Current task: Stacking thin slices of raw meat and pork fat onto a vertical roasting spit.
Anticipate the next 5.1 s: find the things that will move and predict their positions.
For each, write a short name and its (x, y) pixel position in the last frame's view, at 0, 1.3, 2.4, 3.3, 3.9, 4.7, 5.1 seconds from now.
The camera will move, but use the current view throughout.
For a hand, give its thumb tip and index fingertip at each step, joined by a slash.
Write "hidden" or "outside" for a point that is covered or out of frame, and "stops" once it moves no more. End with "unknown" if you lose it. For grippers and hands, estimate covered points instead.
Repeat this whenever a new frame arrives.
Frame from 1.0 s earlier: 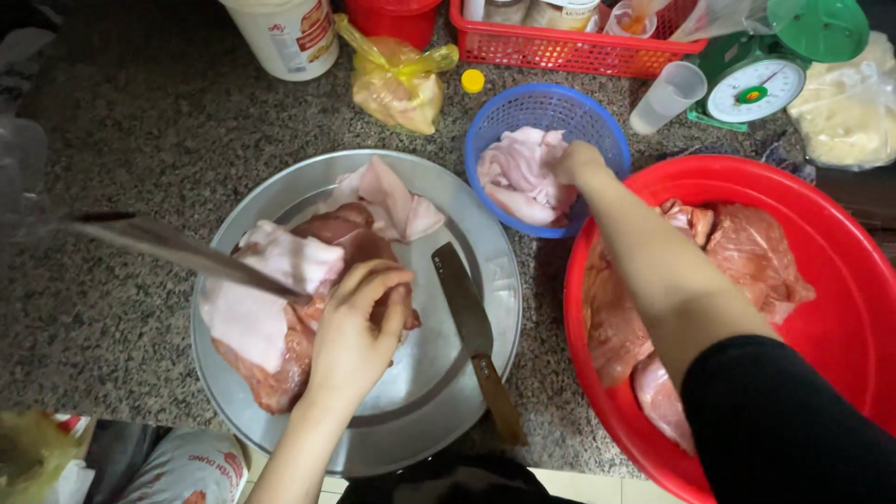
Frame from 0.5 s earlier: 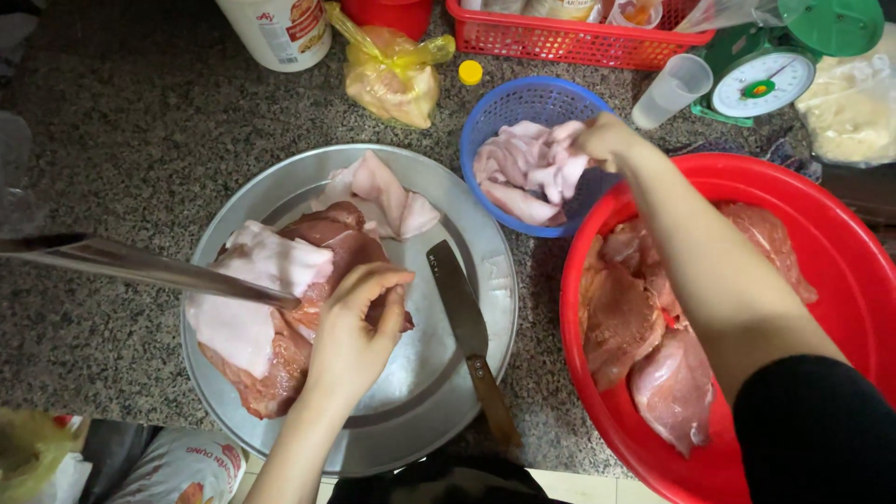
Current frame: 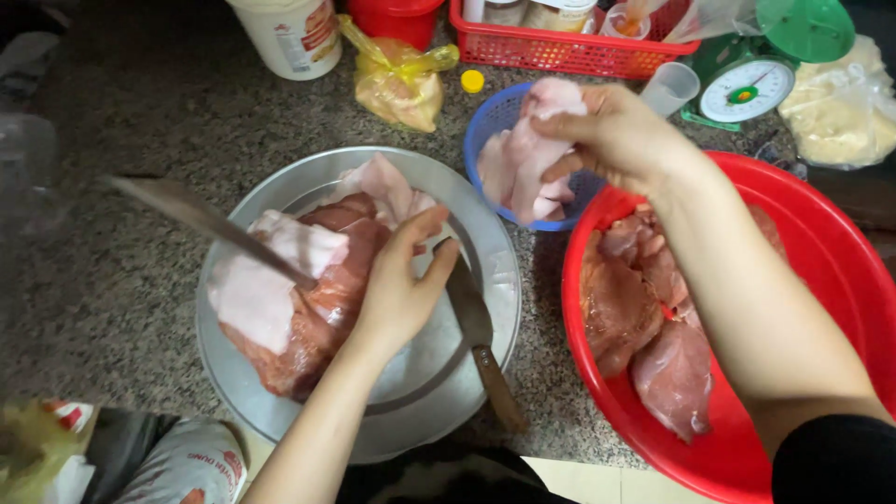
pale pink sheet of pork fat: (539, 148) (318, 307) (348, 349) (341, 282) (323, 299) (328, 298) (332, 297)
left hand: (454, 249)/(442, 216) (245, 298)/(242, 275) (290, 319)/(297, 316) (256, 275)/(252, 263) (228, 309)/(224, 307) (305, 357)/(298, 325) (283, 349)/(275, 321)
right hand: (542, 120)/(527, 117) (365, 272)/(352, 244) (380, 296)/(376, 285) (339, 207)/(333, 197) (326, 245)/(319, 237) (379, 266)/(373, 254) (445, 324)/(439, 314)

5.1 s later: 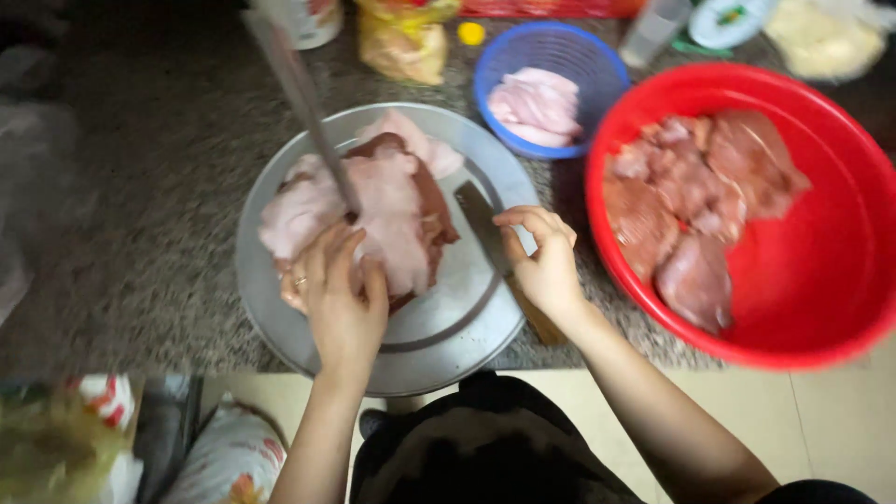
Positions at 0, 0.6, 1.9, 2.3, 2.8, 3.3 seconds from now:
smooth purplish slice of raw meat: (696, 283) (696, 283) (712, 282) (703, 287) (675, 301) (679, 298)
left hand: (370, 263)/(362, 236) (588, 271)/(599, 266) (644, 262)/(649, 257) stops
right hand: (507, 232)/(501, 222) (741, 295)/(741, 285) (732, 268)/(720, 257) (709, 303)/(702, 286) (679, 291)/(696, 283) (685, 291)/(704, 277)

